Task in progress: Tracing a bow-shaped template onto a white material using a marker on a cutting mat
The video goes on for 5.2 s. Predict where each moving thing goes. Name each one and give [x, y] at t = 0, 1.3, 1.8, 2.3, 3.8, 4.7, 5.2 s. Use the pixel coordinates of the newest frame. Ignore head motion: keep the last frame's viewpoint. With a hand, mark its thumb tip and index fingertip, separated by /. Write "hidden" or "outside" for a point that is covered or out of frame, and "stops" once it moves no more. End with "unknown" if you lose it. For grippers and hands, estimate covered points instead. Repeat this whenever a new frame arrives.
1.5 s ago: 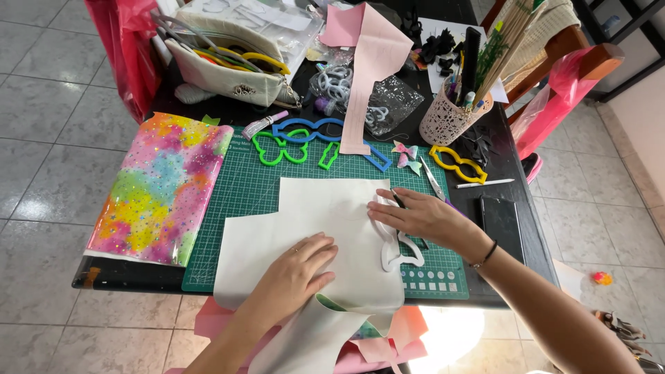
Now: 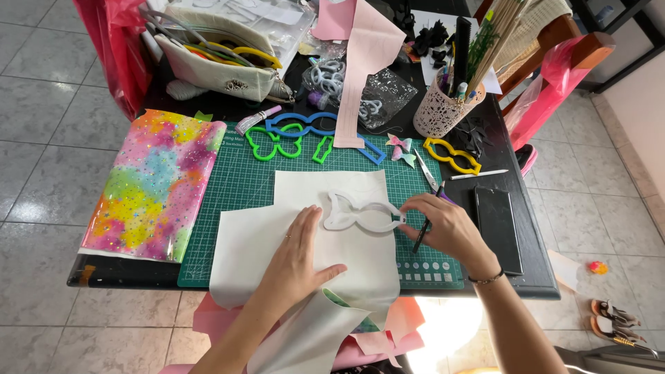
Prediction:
white bow-shaped template: [364, 215] [355, 223] [355, 223] [354, 223] [341, 225] stops
black marker pencil: [428, 219] [414, 234] [414, 235] [413, 236] [366, 201] [365, 208] [369, 208]
left hand: [344, 267]/[318, 211] [337, 238]/[324, 196] [336, 240]/[323, 197] [336, 240]/[324, 201] [339, 244]/[327, 204] stops
right hand: [398, 227]/[403, 210] [391, 230]/[390, 215] [390, 230]/[390, 215] [390, 231]/[389, 215] [344, 205]/[354, 204] [341, 213]/[351, 211] [343, 216]/[353, 213]

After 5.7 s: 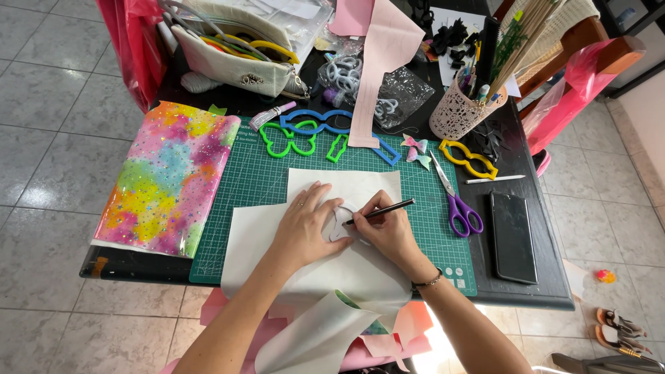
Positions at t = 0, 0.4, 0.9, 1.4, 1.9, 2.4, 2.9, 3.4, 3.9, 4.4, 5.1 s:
white bow-shaped template: [353, 225] [345, 221] [366, 225] [368, 223] [369, 224] [348, 223] [348, 223] [356, 224] [362, 224] [364, 225] [367, 225]
black marker pencil: [381, 211] [371, 214] [363, 194] [371, 186] [383, 182] [374, 203] [370, 223] [386, 240] [399, 222] [406, 214] [422, 213]
right hand: [354, 219]/[364, 216] [346, 227]/[357, 222] [351, 214]/[354, 210] [358, 209]/[360, 202] [365, 201]/[369, 194] [351, 210]/[358, 204] [356, 219]/[360, 217] [366, 231]/[369, 236] [373, 224]/[383, 221] [378, 220]/[388, 217] [404, 223]/[412, 217]

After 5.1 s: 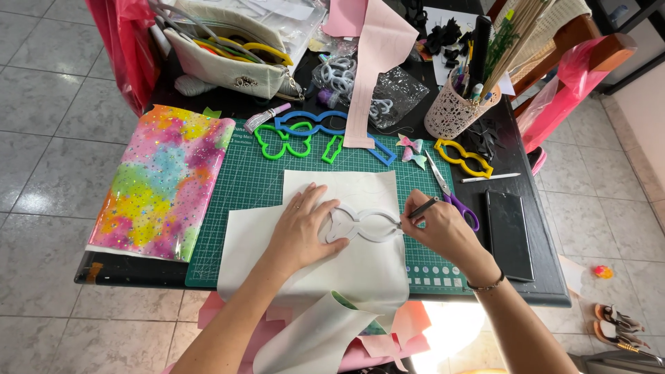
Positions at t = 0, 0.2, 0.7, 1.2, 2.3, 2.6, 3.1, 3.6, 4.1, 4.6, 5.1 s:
white bow-shaped template: [364, 225] [364, 224] [361, 225] [361, 224] [366, 224] [365, 227] [347, 216] [363, 245] stops
black marker pencil: [418, 212] [417, 212] [399, 211] [402, 211] [424, 223] [416, 238] [398, 275] [420, 256] [420, 247] [431, 249] [430, 249]
left hand: [349, 242]/[337, 203] [350, 242]/[337, 203] [348, 242]/[337, 202] [348, 243]/[336, 202] [349, 241]/[337, 200] [349, 239]/[327, 195] [359, 249]/[339, 203] [345, 267]/[355, 224] [345, 262]/[339, 209] [344, 259]/[336, 220] [343, 255]/[338, 224]
right hand: [400, 222]/[408, 217] [401, 221]/[409, 217] [374, 219]/[388, 214] [380, 227]/[390, 218] [408, 214]/[411, 218] [389, 245]/[393, 223] [378, 266]/[359, 259] [389, 274]/[394, 224] [389, 271]/[393, 220] [396, 272]/[403, 208] [399, 268]/[405, 213]

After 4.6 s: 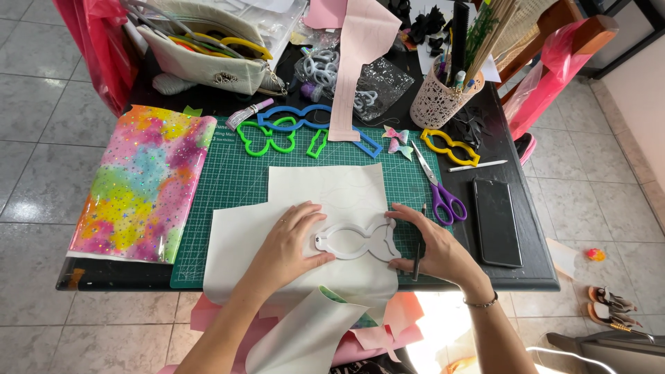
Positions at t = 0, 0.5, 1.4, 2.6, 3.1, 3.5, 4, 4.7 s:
white bow-shaped template: [355, 241] [354, 240] [354, 239] [354, 241] [354, 245] [334, 246] [327, 245] [326, 248]
black marker pencil: [420, 243] [420, 244] [419, 245] [419, 245] [409, 247] [365, 233] [359, 238] [360, 232]
left hand: [334, 258]/[324, 219] [332, 253]/[327, 222] [333, 254]/[324, 228] [350, 258]/[340, 224] [351, 262]/[338, 226] [345, 261]/[339, 225] stops
right hand: [387, 268]/[391, 203] [389, 264]/[393, 208] [389, 262]/[395, 208] [388, 264]/[390, 217] [435, 234]/[381, 240] [336, 239]/[353, 232] [332, 240]/[346, 235] [331, 239]/[343, 235]

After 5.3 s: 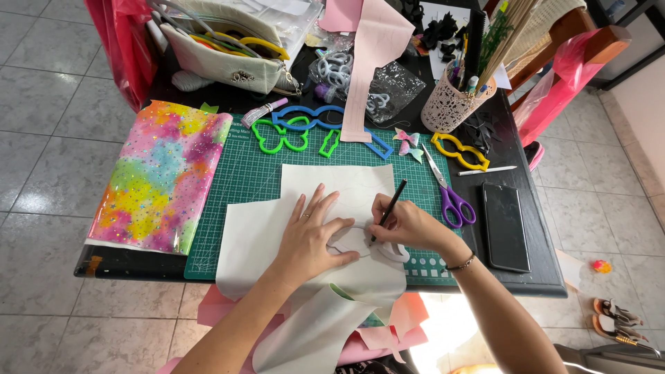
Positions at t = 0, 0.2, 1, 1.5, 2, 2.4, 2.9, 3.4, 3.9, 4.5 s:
white bow-shaped template: [365, 240] [366, 242] [364, 241] [343, 244] [363, 241] [366, 242] stops
black marker pencil: [389, 210] [391, 206] [394, 208] [376, 225] [401, 230] [416, 236] [421, 228] [423, 214] [410, 223] [407, 218]
right hand: [372, 232]/[378, 225] [373, 230]/[379, 224] [368, 220]/[376, 215] [349, 236]/[358, 229] [375, 231]/[385, 229] [385, 236]/[398, 237] [391, 231]/[402, 232] [396, 224]/[405, 223] stops

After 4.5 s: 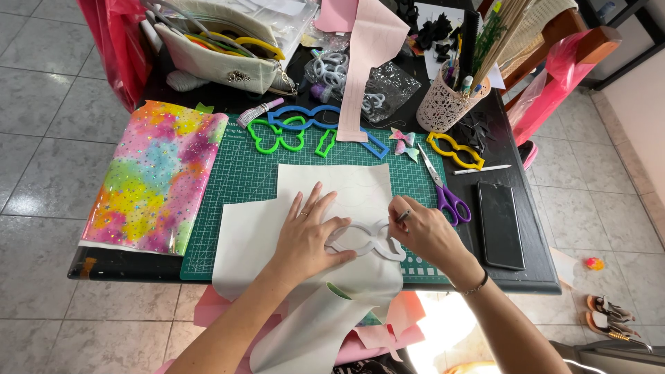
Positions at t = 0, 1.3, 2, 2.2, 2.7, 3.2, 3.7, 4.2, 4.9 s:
black marker pencil: [402, 216] [415, 225] [394, 227] [395, 224] [404, 222] [411, 211] [417, 203] [416, 200] [402, 196]
right hand: [392, 219]/[397, 220] [391, 240]/[401, 236] [387, 238]/[393, 239] [386, 236]/[392, 236] [388, 234]/[395, 232] [394, 228]/[399, 223] [397, 222]/[404, 215] [397, 220]/[403, 213] [391, 216]/[396, 209]

